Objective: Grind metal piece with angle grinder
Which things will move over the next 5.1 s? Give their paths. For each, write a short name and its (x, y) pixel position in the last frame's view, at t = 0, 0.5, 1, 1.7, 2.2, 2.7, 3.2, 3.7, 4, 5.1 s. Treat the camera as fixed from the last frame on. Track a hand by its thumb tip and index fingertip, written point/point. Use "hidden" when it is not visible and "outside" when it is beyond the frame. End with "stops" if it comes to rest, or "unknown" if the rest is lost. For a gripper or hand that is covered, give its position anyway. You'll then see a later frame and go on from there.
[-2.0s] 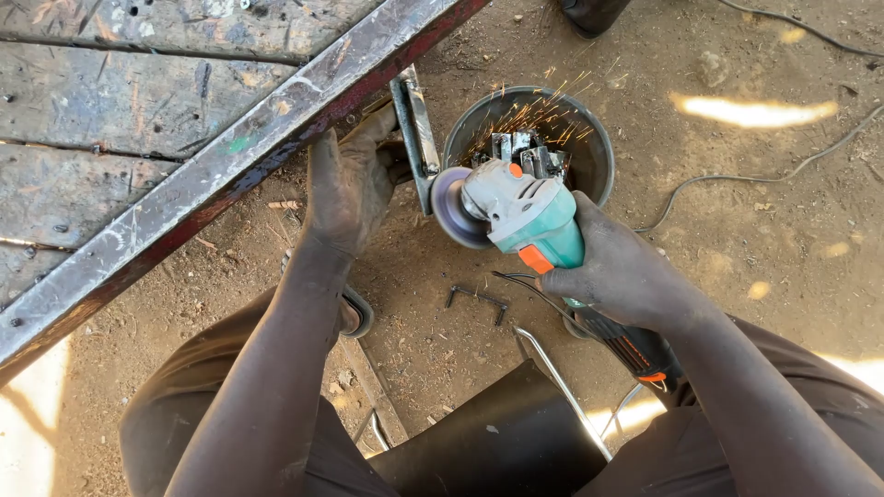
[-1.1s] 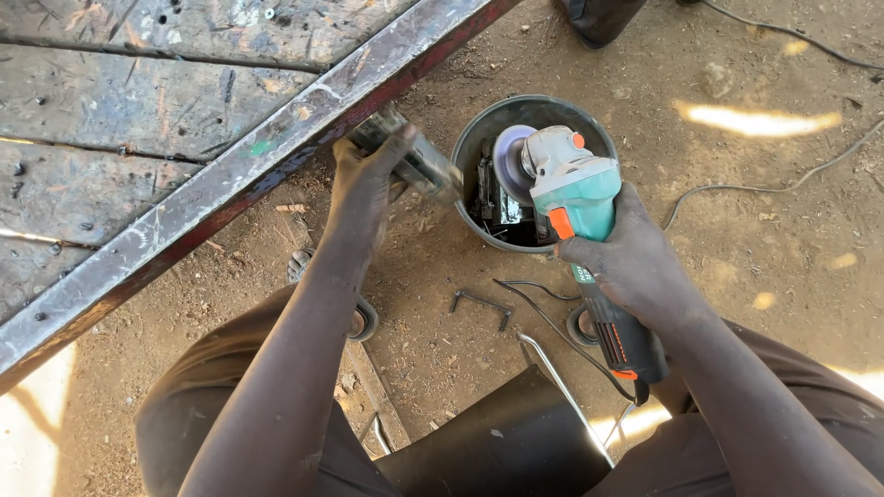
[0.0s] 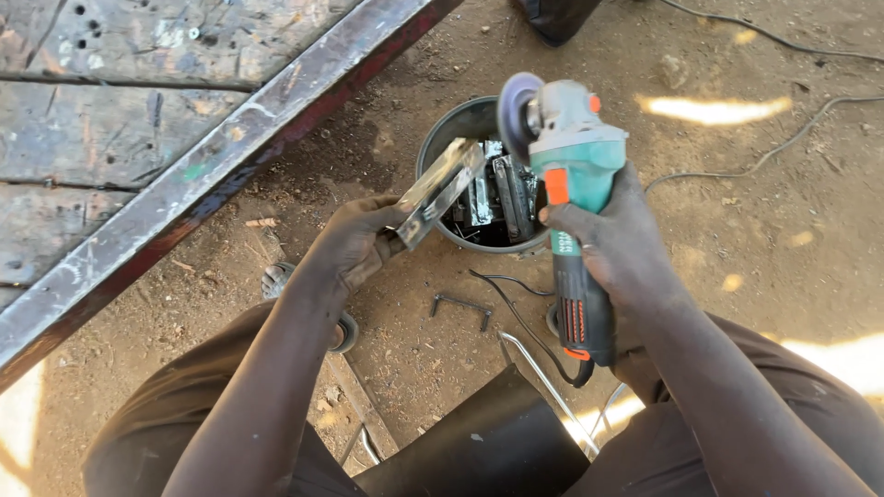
teal and black angle grinder: (580, 200) (594, 189) (573, 204) (551, 207) (531, 226) (561, 201) (526, 237) (523, 235) (519, 248) (528, 261)
welded steel angle bracket: (435, 196) (421, 185) (434, 175) (434, 200) (421, 191) (449, 212) (413, 178) (404, 168) (387, 157) (351, 172)
left hand: (409, 211)/(410, 206) (400, 176)/(427, 197) (409, 168)/(422, 171) (420, 180)/(439, 190) (402, 179)/(416, 182) (435, 195)/(453, 206) (391, 172)/(406, 183) (381, 161)/(412, 155) (362, 151)/(381, 158) (331, 130)/(330, 144)
right hand: (542, 213)/(579, 170) (554, 204)/(589, 166) (533, 219)/(563, 183) (534, 240)/(574, 183) (517, 259)/(556, 216) (537, 227)/(581, 190) (510, 274)/(546, 224) (513, 271)/(544, 216) (509, 284)/(535, 226) (508, 262)/(506, 242)

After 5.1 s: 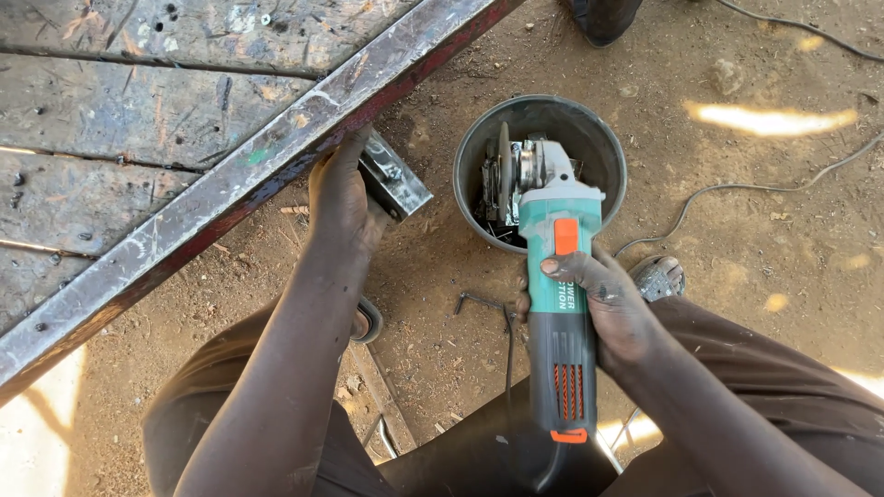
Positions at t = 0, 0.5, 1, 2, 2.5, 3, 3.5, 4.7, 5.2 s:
teal and black angle grinder: (559, 269) (521, 296) (525, 292) (544, 262) (541, 257) (545, 272) (569, 253) (572, 223) (547, 230)
welded steel angle bracket: (384, 168) (403, 152) (417, 158) (412, 159) (424, 154) (397, 152) (412, 158) (403, 148) (412, 154)
left hand: (367, 126)/(365, 140) (376, 124)/(364, 129) (396, 119)/(387, 134) (393, 111)/(382, 134) (389, 98)/(396, 119) (345, 131)/(368, 121) (370, 117)/(393, 129) (368, 126)/(371, 124) (398, 129)/(388, 161)
right hand: (540, 269)/(538, 249) (524, 287)/(490, 291) (526, 281)/(493, 281) (518, 282)/(551, 244) (519, 290)/(556, 248) (520, 254)/(533, 254) (553, 233)/(546, 240) (533, 232)/(559, 181) (520, 252)/(575, 217)

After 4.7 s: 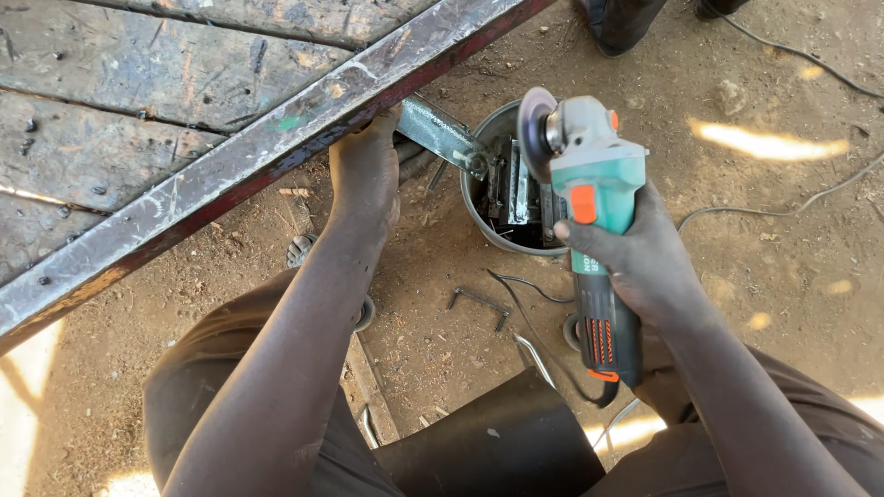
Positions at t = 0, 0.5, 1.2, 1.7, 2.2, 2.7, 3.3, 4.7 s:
teal and black angle grinder: (598, 221) (569, 227) (589, 216) (562, 234) (562, 240) (557, 243) (567, 243) (584, 236)
welded steel angle bracket: (431, 133) (441, 140) (435, 133) (433, 140) (432, 137) (428, 134) (412, 137) (427, 136)
left hand: (399, 107)/(401, 105) (428, 113)/(416, 144) (401, 101)/(392, 103) (408, 110)/(410, 137) (405, 104)/(419, 132) (399, 109)/(409, 127) (387, 123)/(386, 124) (373, 117)/(378, 126)
right hand: (559, 227)/(586, 178) (541, 246)/(598, 216) (560, 239)/(614, 216) (540, 264)/(589, 221) (538, 263)/(589, 237) (536, 269)/(588, 226) (550, 268)/(589, 209) (553, 256)/(594, 215)

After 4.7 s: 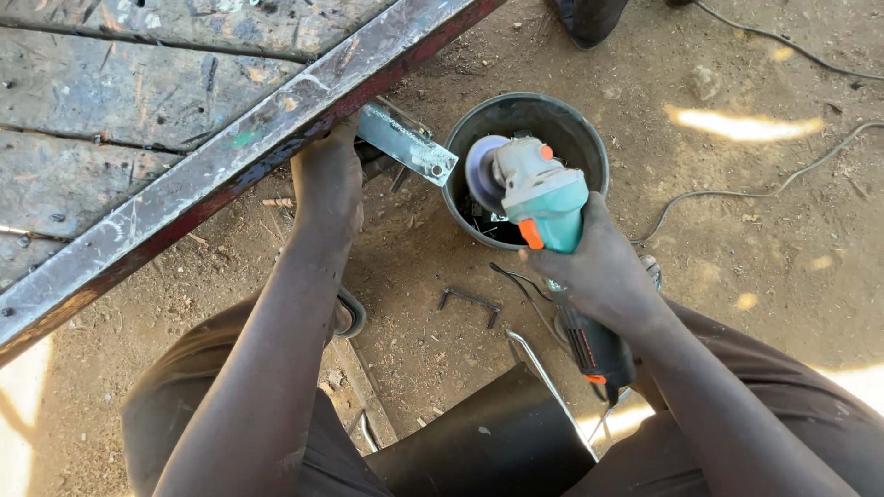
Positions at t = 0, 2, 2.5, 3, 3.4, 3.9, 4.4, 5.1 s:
teal and black angle grinder: (558, 232) (736, 221) (736, 199) (737, 179) (652, 174) (646, 177) (638, 179) (636, 181)
welded steel angle bracket: (398, 141) (290, 43) stops
U-shaped metal bar with two pins: (470, 300) (470, 300) (482, 303) (492, 280) (453, 224) outside outside outside
left hand: (342, 124)/(349, 133) (427, 325)/(412, 321) (478, 316)/(478, 313) (480, 294)/(479, 280) (431, 211)/(434, 237) outside outside outside
right hand: (529, 254)/(568, 210) (797, 157)/(728, 173) unknown

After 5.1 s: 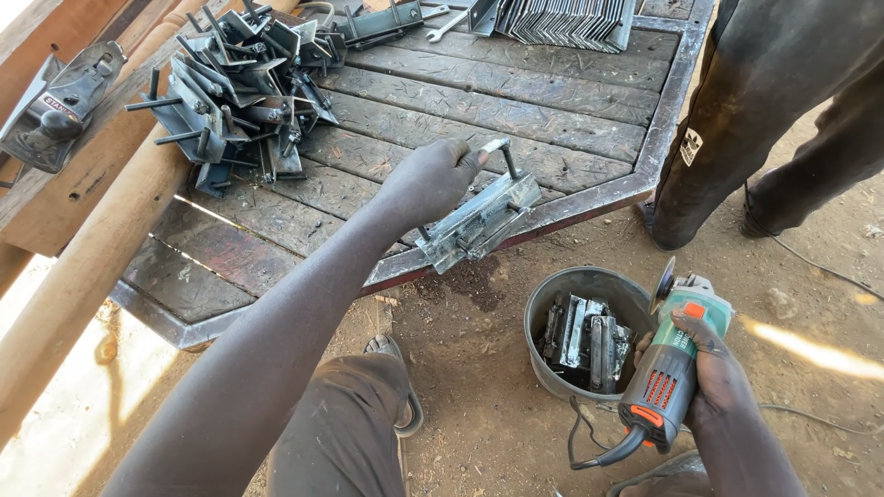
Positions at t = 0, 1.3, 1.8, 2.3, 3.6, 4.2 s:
teal and black angle grinder: (675, 348) (717, 343) (720, 375) (660, 353) (652, 384) (651, 385)
welded steel angle bracket: (479, 221) (557, 325) (538, 327) (545, 325) (537, 303) (542, 297)
left hand: (489, 155)/(469, 183) (564, 284)/(562, 309) (536, 292)/(531, 300) (541, 277)/(544, 310) (544, 266)/(536, 299) (541, 254)/(540, 297)
right hand: (673, 315)/(663, 323) (743, 308)/(699, 316) (730, 341)/(693, 342) (625, 354)/(655, 334) (619, 368)/(636, 353) (628, 357)/(624, 353)

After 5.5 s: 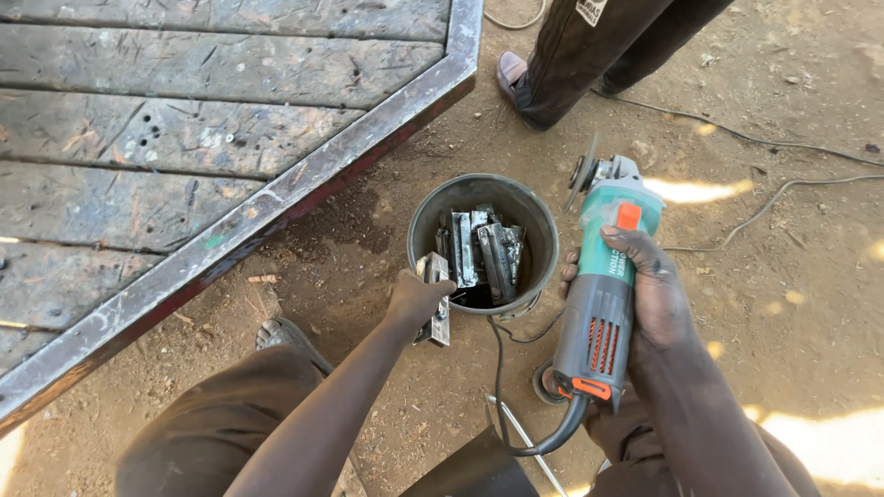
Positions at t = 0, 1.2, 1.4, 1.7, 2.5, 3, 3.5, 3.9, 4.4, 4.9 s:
teal and black angle grinder: (608, 269) (581, 260) (578, 261) (568, 259) (587, 270) (586, 271) (572, 248) (562, 245) (579, 275) (575, 297)
welded steel angle bracket: (435, 298) (490, 237) stops
steel angle bracket with two weld spots: hidden hidden hidden hidden hidden hidden outside outside (398, 327) (415, 272)
left hand: (457, 286)/(416, 280) (371, 323)/(365, 321) (69, 263)/(97, 269) outside outside outside outside outside (399, 311)/(397, 296) (424, 231)/(419, 235)
right hand: (601, 243)/(592, 246) (586, 221)/(564, 229) (582, 223)/(558, 236) (571, 225)/(556, 237) (585, 237)/(575, 235) (592, 229)/(578, 219) (570, 215)/(560, 222) (561, 214)/(554, 214) (568, 244)/(560, 244) (556, 263)/(556, 270)

